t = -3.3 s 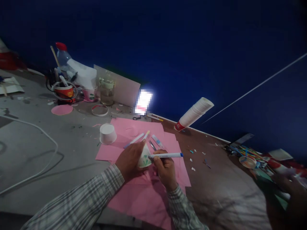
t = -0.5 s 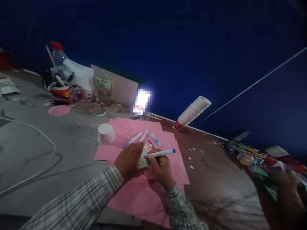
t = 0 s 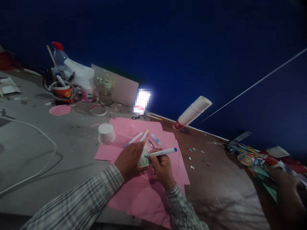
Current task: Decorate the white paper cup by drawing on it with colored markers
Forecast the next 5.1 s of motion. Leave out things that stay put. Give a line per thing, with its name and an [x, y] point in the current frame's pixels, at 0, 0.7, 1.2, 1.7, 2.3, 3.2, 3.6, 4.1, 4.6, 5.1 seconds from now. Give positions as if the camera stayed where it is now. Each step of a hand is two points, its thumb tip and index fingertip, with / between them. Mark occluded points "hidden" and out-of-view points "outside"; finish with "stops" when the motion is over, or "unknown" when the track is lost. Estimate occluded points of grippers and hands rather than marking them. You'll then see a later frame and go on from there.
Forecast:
white paper cup with green and blue drawings: [143, 157] [143, 157] [143, 157] [143, 157] [143, 152] [145, 151] [146, 150] [145, 154] stops
white marker with blue end: [162, 153] [162, 152] [161, 153] [161, 153] [170, 157] [161, 162] [162, 163] [168, 164] [166, 162] [166, 161]
left hand: [149, 166]/[147, 142] [149, 166]/[147, 142] [149, 167]/[146, 142] [148, 166]/[146, 142] [147, 160]/[144, 134] [149, 166]/[139, 135] [149, 164]/[140, 135] [148, 164]/[144, 140] [147, 165]/[147, 143] [148, 165]/[147, 142]
right hand: [150, 154]/[149, 155] [150, 154]/[149, 156] [149, 154]/[148, 155] [149, 155]/[149, 156] [162, 150]/[159, 145] [153, 154]/[152, 151] [153, 154]/[153, 151] [160, 157]/[152, 155] [154, 153]/[150, 159] [154, 152]/[151, 159]

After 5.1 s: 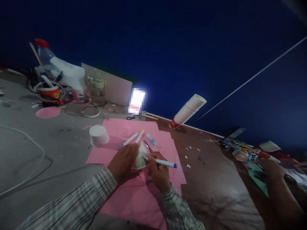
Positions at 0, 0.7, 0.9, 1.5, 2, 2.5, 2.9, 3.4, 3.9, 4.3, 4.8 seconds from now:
white marker with blue end: [161, 162] [162, 161] [162, 161] [162, 160] [161, 160] [161, 160] [162, 160] [161, 160] [160, 160] [160, 160] [168, 161]
right hand: [149, 153]/[146, 160] [149, 154]/[147, 160] [149, 153]/[147, 160] [150, 153]/[147, 159] [150, 152]/[147, 159] [149, 152]/[147, 159] [149, 152]/[147, 159] [148, 152]/[147, 159] [148, 154]/[145, 159] [148, 153]/[145, 159] [160, 151]/[154, 147]

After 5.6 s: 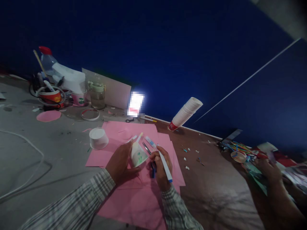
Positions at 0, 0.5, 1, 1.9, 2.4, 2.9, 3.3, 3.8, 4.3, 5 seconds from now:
white marker with blue end: [165, 166] [162, 164] [160, 163] [160, 162] [159, 161] [159, 162] [159, 163] [159, 163] [159, 162] [167, 162]
left hand: [142, 163]/[136, 138] [142, 165]/[138, 141] stops
right hand: [156, 156]/[154, 147] [153, 157]/[146, 159] [150, 156]/[145, 159] [149, 156]/[146, 161] [149, 155]/[146, 161] unknown

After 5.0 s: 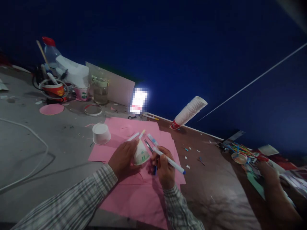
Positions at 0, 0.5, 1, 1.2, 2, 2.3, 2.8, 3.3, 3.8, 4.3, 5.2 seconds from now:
white marker with blue end: [169, 160] [156, 164] [162, 161] [169, 161] [162, 166] [161, 166] [162, 165] [160, 167] [160, 168] [157, 167] [157, 165]
left hand: [142, 162]/[141, 138] [143, 164]/[137, 134] [145, 160]/[136, 133] [142, 158]/[138, 134] [140, 156]/[139, 138] [139, 156]/[140, 139] [141, 157]/[140, 139] [140, 157]/[141, 140] [138, 156]/[140, 139] stops
right hand: [162, 153]/[154, 150] [151, 156]/[147, 151] [151, 154]/[152, 150] [164, 154]/[158, 147] [152, 157]/[145, 160] [151, 157]/[145, 161] [152, 156]/[146, 160] [150, 158]/[145, 163] stops

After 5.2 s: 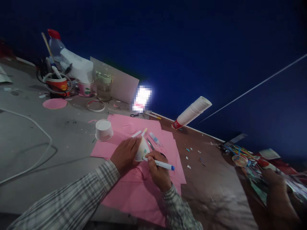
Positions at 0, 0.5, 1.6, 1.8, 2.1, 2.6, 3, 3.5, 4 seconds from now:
white marker with blue end: [159, 164] [174, 160] [165, 161] [163, 160] [162, 160] [163, 160] [163, 161] hidden hidden
right hand: [150, 156]/[144, 161] [168, 151]/[159, 152] [155, 153]/[151, 152] [153, 153]/[150, 154] stops

